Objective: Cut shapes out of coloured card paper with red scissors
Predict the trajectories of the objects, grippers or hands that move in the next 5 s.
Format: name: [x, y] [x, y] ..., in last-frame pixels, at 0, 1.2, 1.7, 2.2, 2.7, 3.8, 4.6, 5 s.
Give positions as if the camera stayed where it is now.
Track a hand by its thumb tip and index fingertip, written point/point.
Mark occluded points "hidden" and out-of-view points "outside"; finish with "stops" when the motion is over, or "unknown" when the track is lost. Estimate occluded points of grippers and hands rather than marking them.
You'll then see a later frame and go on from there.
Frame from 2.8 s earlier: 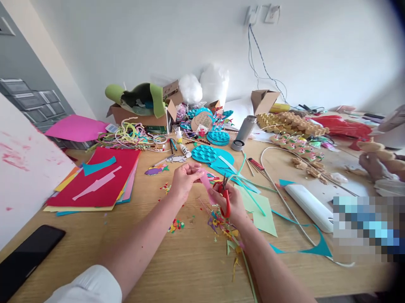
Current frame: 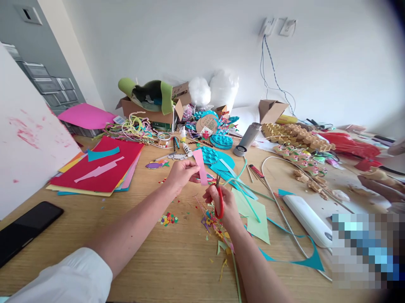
red-handled scissors: [218, 196] [209, 202] stops
left hand: [205, 167]/[202, 170] [199, 165]/[197, 165] [198, 166]/[197, 166] [198, 166]/[197, 166] [196, 166]/[196, 167] [203, 180]/[202, 170] stops
right hand: [208, 186]/[206, 194] [196, 196]/[203, 209] [195, 195]/[203, 209] [195, 196]/[203, 209] [193, 198]/[200, 210] [195, 195]/[202, 209] stops

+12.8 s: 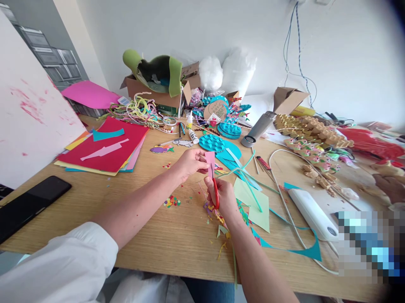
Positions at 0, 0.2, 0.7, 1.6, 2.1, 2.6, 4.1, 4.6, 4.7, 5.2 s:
pink card piece: [210, 163] [210, 163] [211, 164] [211, 165] [210, 165] [210, 167] [210, 170] [209, 172] stops

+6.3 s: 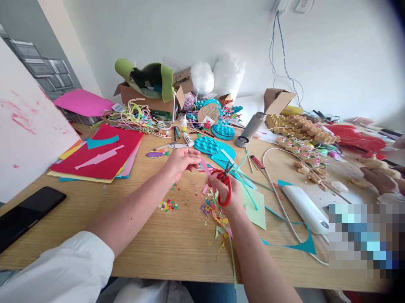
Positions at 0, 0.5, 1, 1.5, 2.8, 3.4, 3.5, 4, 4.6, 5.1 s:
red-handled scissors: [224, 182] [226, 180] [243, 181] [237, 179] [237, 180] [238, 179] [235, 179] [211, 189] stops
pink card piece: [205, 167] [205, 164] [208, 161] [212, 175] [223, 170] [217, 173] [215, 166] [203, 150] stops
left hand: [203, 160]/[200, 155] [199, 150]/[197, 150] [208, 167]/[206, 155] [213, 181]/[214, 169] [214, 183]/[216, 178] [211, 183]/[216, 177] [210, 178]/[214, 169] [206, 158]/[203, 149] [206, 160]/[201, 154] [206, 160]/[201, 155]
right hand: [209, 176]/[212, 181] [213, 176]/[216, 175] [236, 168]/[231, 170] [224, 170]/[226, 171] [223, 171]/[225, 172] [232, 167]/[225, 169] [232, 167]/[222, 170] [202, 178]/[200, 191] [199, 178]/[199, 194] [198, 180]/[199, 194]

